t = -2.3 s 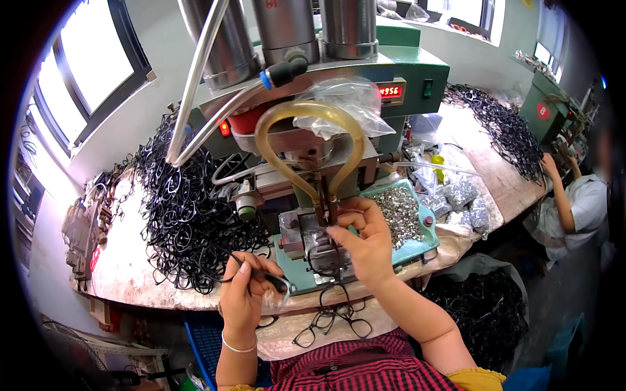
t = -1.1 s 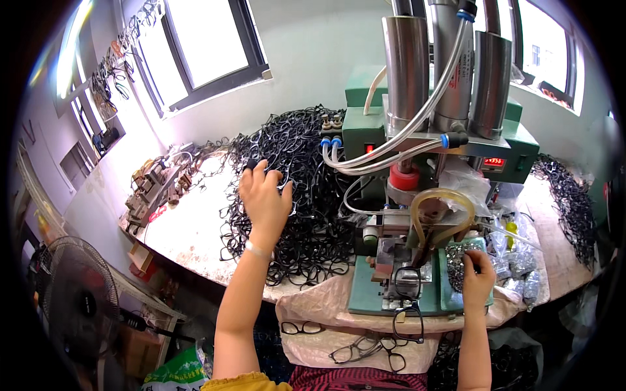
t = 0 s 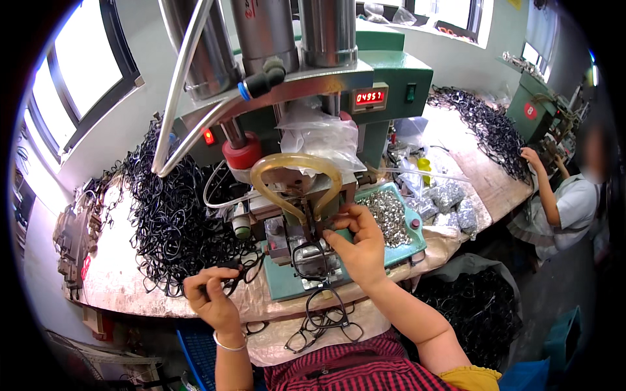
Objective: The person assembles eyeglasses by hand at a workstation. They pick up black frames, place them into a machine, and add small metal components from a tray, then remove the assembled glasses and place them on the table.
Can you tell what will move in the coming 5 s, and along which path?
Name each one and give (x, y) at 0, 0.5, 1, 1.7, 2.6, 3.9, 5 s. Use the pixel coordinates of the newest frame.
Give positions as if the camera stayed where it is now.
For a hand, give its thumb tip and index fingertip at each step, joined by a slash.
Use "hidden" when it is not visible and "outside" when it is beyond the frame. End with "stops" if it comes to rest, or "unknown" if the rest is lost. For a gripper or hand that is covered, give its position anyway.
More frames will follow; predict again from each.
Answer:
black eyeglass frame: (238, 275) (323, 284) (319, 276) (320, 283) (320, 283) hidden hidden
black eyeglass frame: hidden hidden hidden hidden (214, 260) (319, 282) (319, 282)
left hand: (213, 275)/(217, 277) (347, 312)/(326, 308) (337, 316)/(327, 311) (205, 240)/(209, 229) (220, 255)/(221, 248) (180, 207)/(178, 200) (216, 256)/(216, 244)
right hand: (324, 234)/(335, 208) (358, 235)/(356, 220) (362, 211)/(362, 207) (391, 229)/(392, 223) (320, 233)/(331, 204) (371, 208)/(373, 205) (317, 236)/(326, 207)

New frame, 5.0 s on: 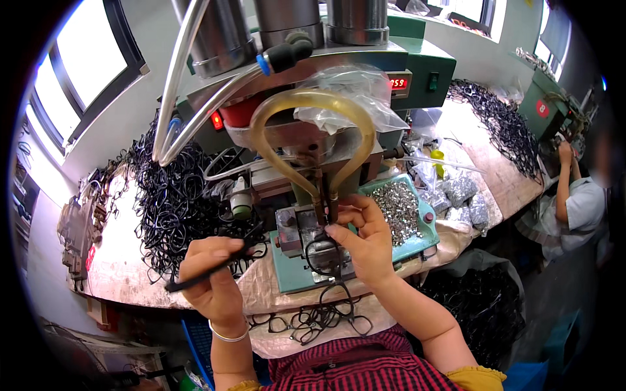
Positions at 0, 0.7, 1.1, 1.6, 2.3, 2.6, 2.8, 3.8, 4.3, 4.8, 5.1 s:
black eyeglass frame: (215, 267) (328, 272) (332, 280) (332, 280) (332, 280) hidden hidden hidden hidden hidden hidden
black eyeglass frame: hidden hidden hidden hidden (200, 223) (218, 251) (298, 274) (332, 280) (332, 280) (332, 280) hidden
black eyeglass frame: hidden hidden hidden hidden hidden hidden hidden hidden (206, 209) (240, 252) (211, 223)
left hand: (223, 252)/(223, 240) (327, 289)/(343, 276) (210, 307)/(208, 306) (208, 206)/(209, 199) (184, 205)/(193, 212) (194, 251)/(204, 250) (298, 293)/(282, 288) (180, 230)/(180, 222) (200, 218)/(203, 198) (225, 250)/(228, 244) (228, 231)/(229, 223)
right hand: (329, 229)/(339, 199) (387, 222)/(389, 215) (419, 211)/(418, 205) (413, 226)/(414, 221) (338, 224)/(349, 200) (331, 233)/(340, 198) (345, 240)/(348, 206) (391, 219)/(394, 209) (426, 218)/(425, 214) (338, 224)/(350, 200) (329, 232)/(343, 198)

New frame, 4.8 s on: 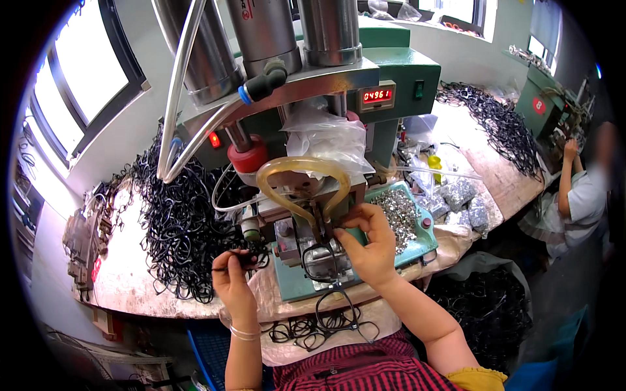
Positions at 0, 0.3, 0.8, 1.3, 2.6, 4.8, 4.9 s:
black eyeglass frame: (245, 260) (216, 232) (329, 283) (332, 286) (332, 286) hidden hidden
black eyeglass frame: hidden hidden hidden hidden (240, 275) (329, 285) (329, 285)
left hand: (230, 258)/(234, 252) (231, 239)/(232, 231) (334, 293)/(343, 281) (183, 287)/(182, 286) (216, 263)/(231, 260) (192, 216)/(184, 208) (203, 236)/(193, 215)
right hand: (338, 232)/(349, 209) (328, 240)/(342, 207) (390, 230)/(391, 225) (426, 213)/(421, 209) (333, 236)/(343, 209) (348, 232)/(351, 220) (338, 232)/(345, 212)

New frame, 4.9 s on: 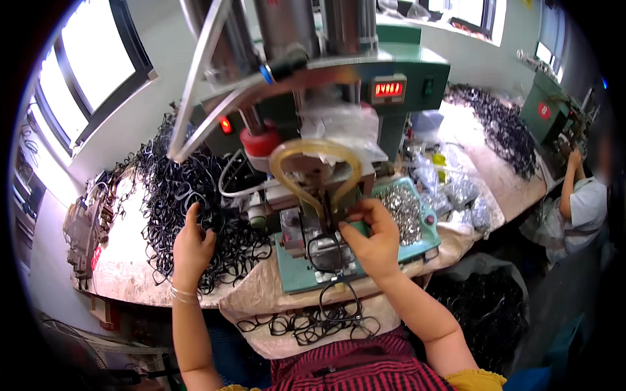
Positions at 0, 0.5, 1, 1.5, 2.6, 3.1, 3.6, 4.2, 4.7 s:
black eyeglass frame: (199, 210) (267, 271) (337, 275) (337, 277) (337, 277) hidden hidden hidden hidden
black eyeglass frame: hidden hidden hidden hidden (237, 251) (330, 267) (337, 277) stops
left hand: (207, 226)/(197, 204) (274, 287)/(281, 280) (337, 284)/(345, 276) (187, 269)/(185, 265) (227, 254)/(230, 249) (326, 289)/(334, 277) (321, 281)/(325, 273) (191, 192)/(186, 180) (205, 215)/(200, 200)
right hand: (344, 224)/(351, 205) (345, 240)/(351, 209) (384, 208)/(386, 203) (418, 210)/(419, 206) (343, 227)/(354, 198) (384, 227)/(387, 212) (393, 210)/(394, 204) (391, 214)/(391, 208) (374, 230)/(374, 220)

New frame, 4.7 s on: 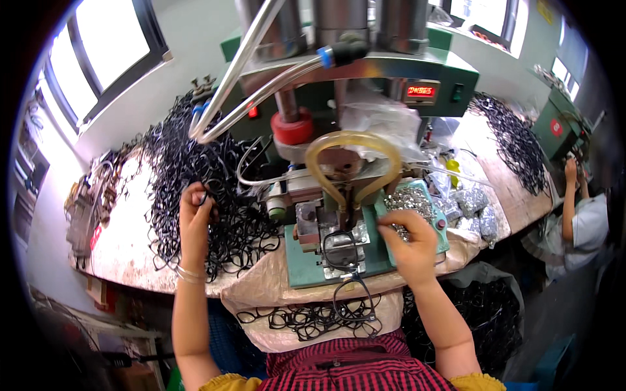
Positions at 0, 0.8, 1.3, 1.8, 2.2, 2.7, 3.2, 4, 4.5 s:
black eyeglass frame: (205, 199) (343, 268) (348, 275) (348, 276) (348, 276) (348, 276) hidden hidden hidden
black eyeglass frame: hidden hidden hidden hidden (218, 219) (269, 260) (340, 302) (347, 275) (347, 275)
left hand: (212, 202)/(208, 187) (343, 281)/(353, 274) (321, 297)/(323, 286) (200, 172)/(194, 169) (210, 209)/(213, 202) (242, 238)/(258, 242) (321, 262)/(334, 275) (228, 256)/(223, 251) (221, 203)/(221, 199)
right hand: (386, 230)/(386, 220) (397, 226)/(401, 214) (423, 217)/(425, 217) (413, 206)/(417, 206) (439, 247)/(440, 242) (358, 220)/(367, 197) (377, 232)/(379, 209) (436, 222)/(433, 222) (434, 238)/(436, 234)

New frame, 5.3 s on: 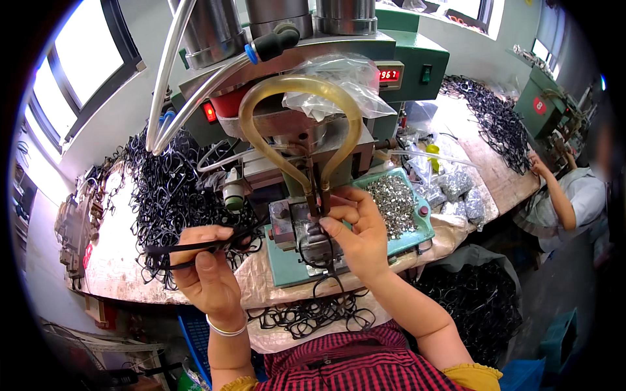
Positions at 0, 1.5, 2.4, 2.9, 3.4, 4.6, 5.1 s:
black eyeglass frame: (203, 248) (324, 272) (324, 272) hidden hidden hidden hidden
black eyeglass frame: hidden hidden (206, 261) (316, 298) (337, 271) (326, 272) (326, 272)
black eyeglass frame: hidden hidden hidden hidden hidden (198, 218) (180, 273)
left hand: (203, 242)/(207, 230) (157, 237)/(158, 228) (169, 246)/(188, 235) (318, 264)/(329, 274) (336, 260)/(351, 276) (202, 230)/(187, 225) (180, 238)/(201, 231)
right hand: (326, 221)/(337, 191) (398, 213)/(398, 207) (329, 218)/(344, 186) (390, 215)/(393, 206) (402, 197)/(402, 195) (360, 223)/(362, 212) (323, 221)/(331, 192)

